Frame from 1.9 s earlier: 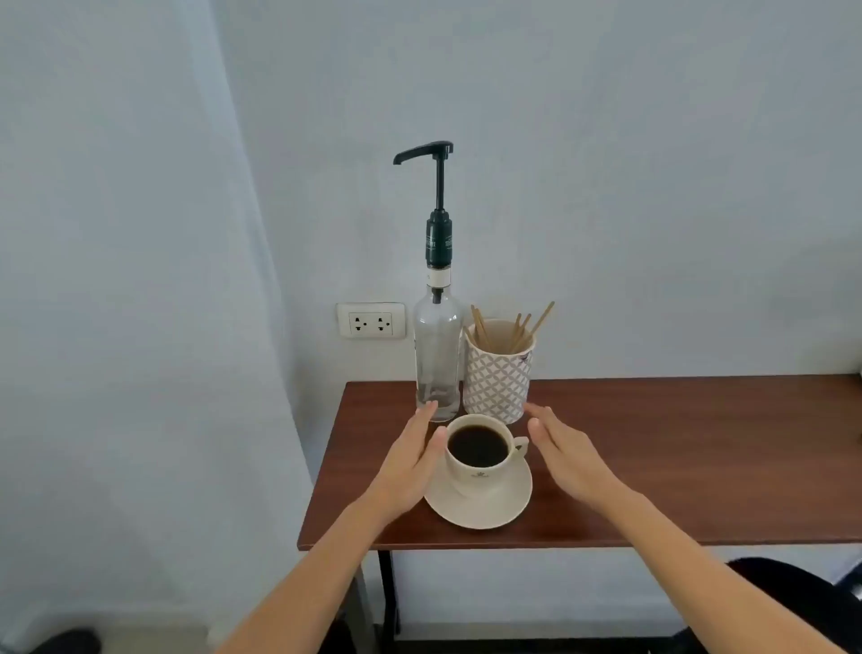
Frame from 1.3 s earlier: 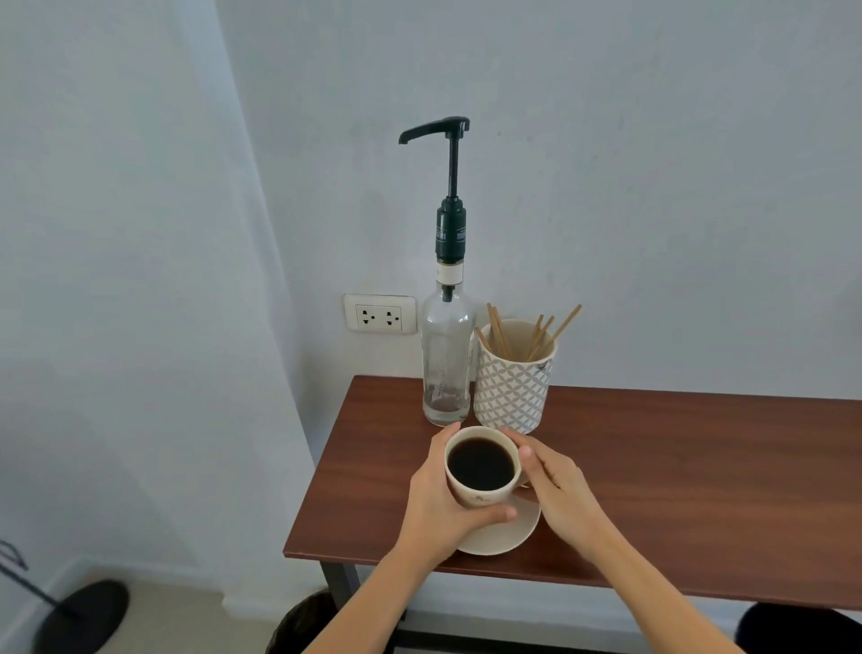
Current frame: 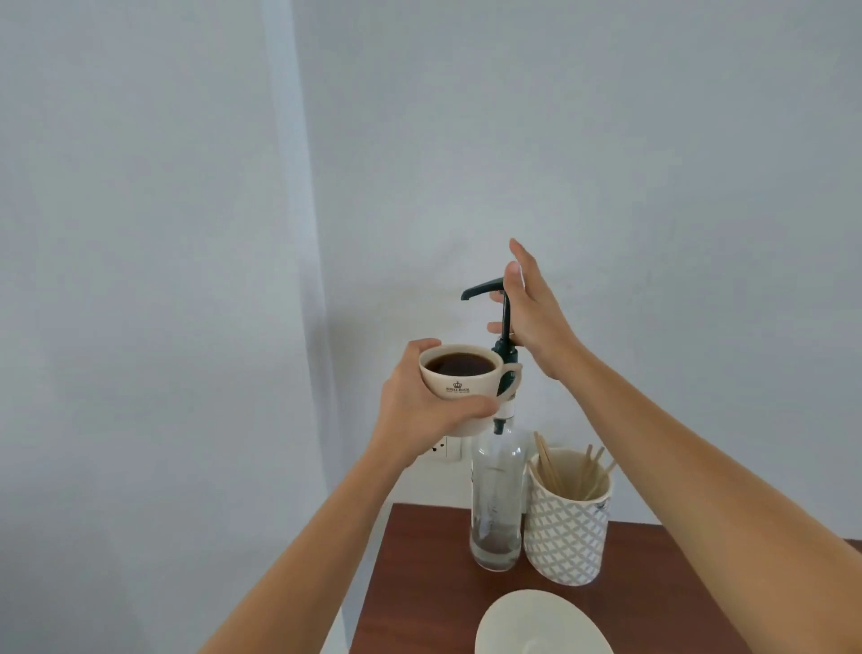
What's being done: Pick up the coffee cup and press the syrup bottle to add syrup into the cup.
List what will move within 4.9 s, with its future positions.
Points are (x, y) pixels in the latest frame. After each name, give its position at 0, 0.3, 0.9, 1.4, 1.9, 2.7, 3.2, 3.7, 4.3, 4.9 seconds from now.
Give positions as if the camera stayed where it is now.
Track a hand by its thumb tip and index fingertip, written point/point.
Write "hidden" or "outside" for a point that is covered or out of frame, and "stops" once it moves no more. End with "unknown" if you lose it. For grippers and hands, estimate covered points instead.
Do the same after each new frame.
white coffee cup: (462, 386) (458, 365) (457, 360) stops
left hand: (499, 408)/(447, 345) (492, 380)/(442, 325) (492, 373)/(443, 321) stops
right hand: (510, 258)/(507, 238) (507, 269)/(489, 291) (502, 266)/(494, 293) (504, 269)/(498, 294) (505, 272)/(497, 296) (506, 281)/(495, 297) (506, 287)/(495, 300) (504, 265)/(495, 291) (505, 273)/(496, 292) (508, 284)/(496, 298)

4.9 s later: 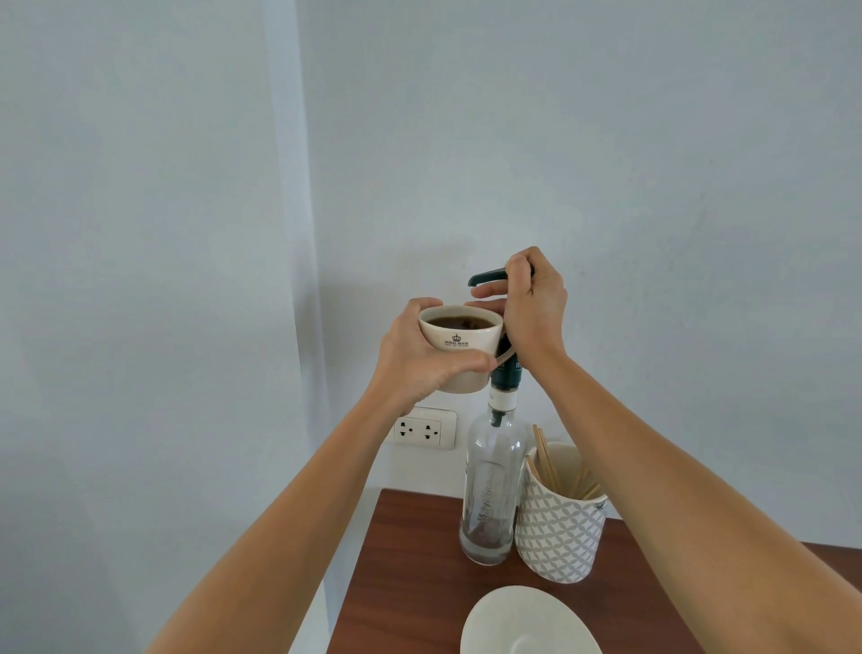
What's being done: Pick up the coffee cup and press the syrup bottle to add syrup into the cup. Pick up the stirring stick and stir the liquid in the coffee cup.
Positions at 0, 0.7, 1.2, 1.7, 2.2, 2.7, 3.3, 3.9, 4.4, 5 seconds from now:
white coffee cup: (461, 345) (459, 346) (475, 393) (501, 452) (537, 588) (540, 638) stops
wooden stirring stick: hidden hidden hidden (651, 504) (651, 504) (651, 504) (632, 482) (723, 516) outside outside
left hand: (496, 361)/(451, 306) (494, 365)/(450, 309) (517, 413)/(464, 343) (547, 501)/(489, 405) outside/(531, 542) outside/(537, 586) outside/(535, 583) outside/(524, 576) outside/(516, 577) outside/(515, 576)
right hand: (519, 267)/(505, 282) (518, 268)/(505, 284) (554, 303)/(557, 299) (563, 419)/(530, 443) (594, 569)/(558, 562) (593, 615)/(561, 601) (619, 450)/(631, 450) (753, 442)/(742, 462) (575, 605)/(573, 623) (542, 586)/(538, 604)

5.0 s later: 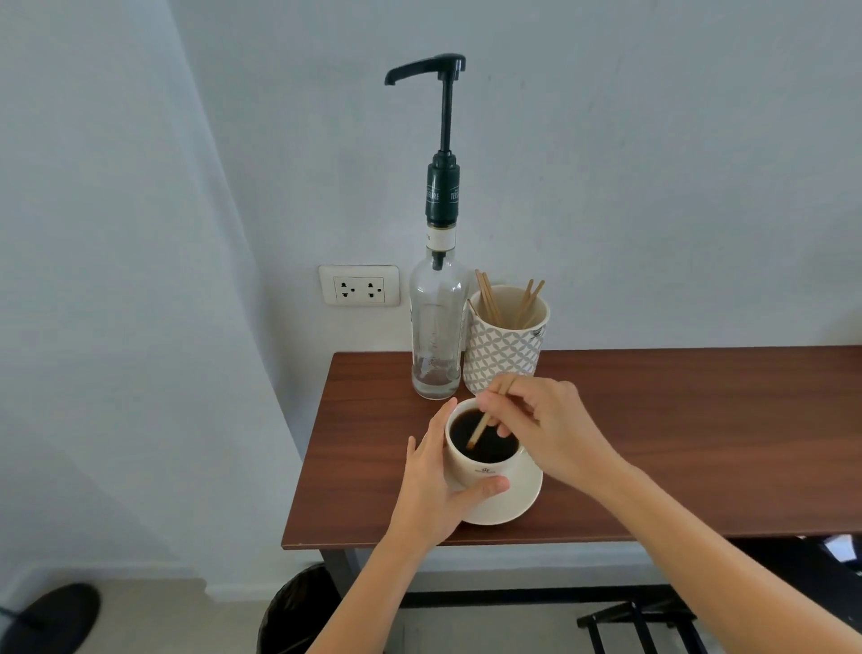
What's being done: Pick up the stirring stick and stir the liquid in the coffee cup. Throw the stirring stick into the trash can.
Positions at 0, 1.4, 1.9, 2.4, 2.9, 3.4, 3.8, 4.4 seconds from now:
wooden stirring stick: (490, 411) (537, 397) (496, 398) (510, 386) (514, 402) (545, 386) (569, 379) (575, 367)
left hand: (511, 473)/(462, 399) (512, 471)/(462, 400) (512, 474)/(462, 400) (513, 473)/(465, 398) (513, 473)/(464, 399) (516, 474)/(467, 398) (523, 484)/(464, 392) (471, 465)/(422, 379)
right hand: (482, 397)/(479, 411) (535, 370)/(531, 393) (492, 374)/(492, 393) (505, 357)/(508, 380) (514, 372)/(513, 396) (554, 356)/(545, 372) (583, 349)/(565, 365) (621, 340)/(603, 357)

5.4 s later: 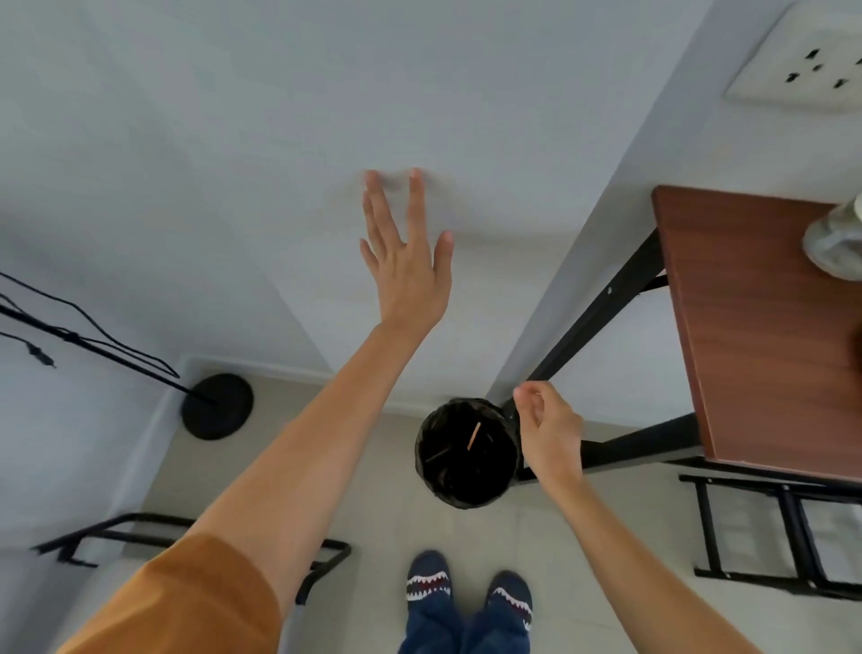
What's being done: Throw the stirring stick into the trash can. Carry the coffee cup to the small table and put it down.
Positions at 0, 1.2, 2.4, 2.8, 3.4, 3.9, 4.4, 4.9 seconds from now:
left hand: (445, 227)/(410, 179) outside outside outside outside unknown
right hand: (518, 390)/(515, 391) outside outside outside outside unknown

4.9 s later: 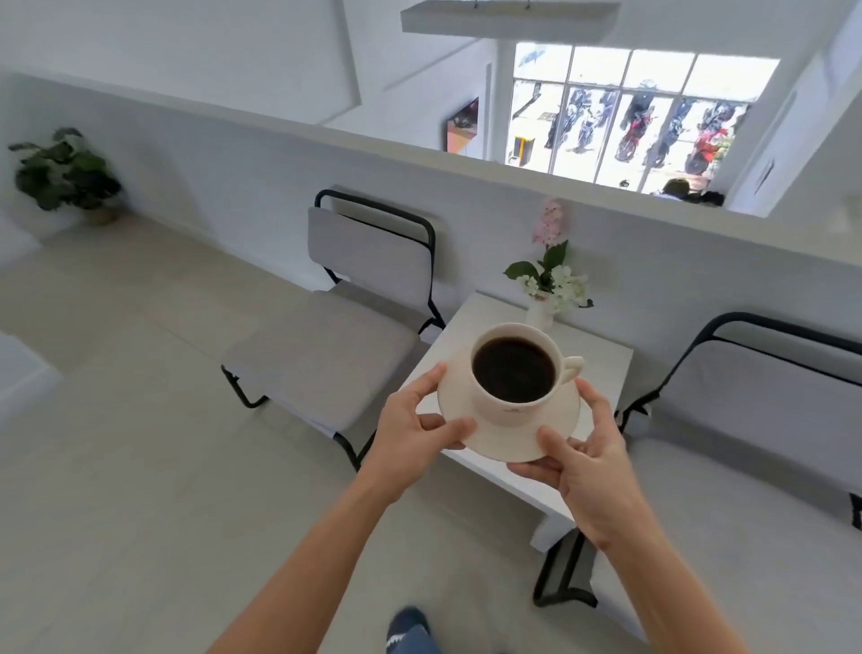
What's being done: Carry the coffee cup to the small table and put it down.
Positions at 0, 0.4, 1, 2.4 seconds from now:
white coffee cup: (515, 375) (503, 323) (503, 371) (497, 407)
white saucer: (509, 402) (496, 336) (498, 377) (496, 409)
left hand: (472, 426)/(445, 362) (467, 351)/(462, 311) (477, 382)/(479, 353) (477, 414)/(479, 390)
right hand: (539, 429)/(566, 376) (505, 360)/(536, 326) (502, 391)/(530, 379) (503, 427)/(526, 414)

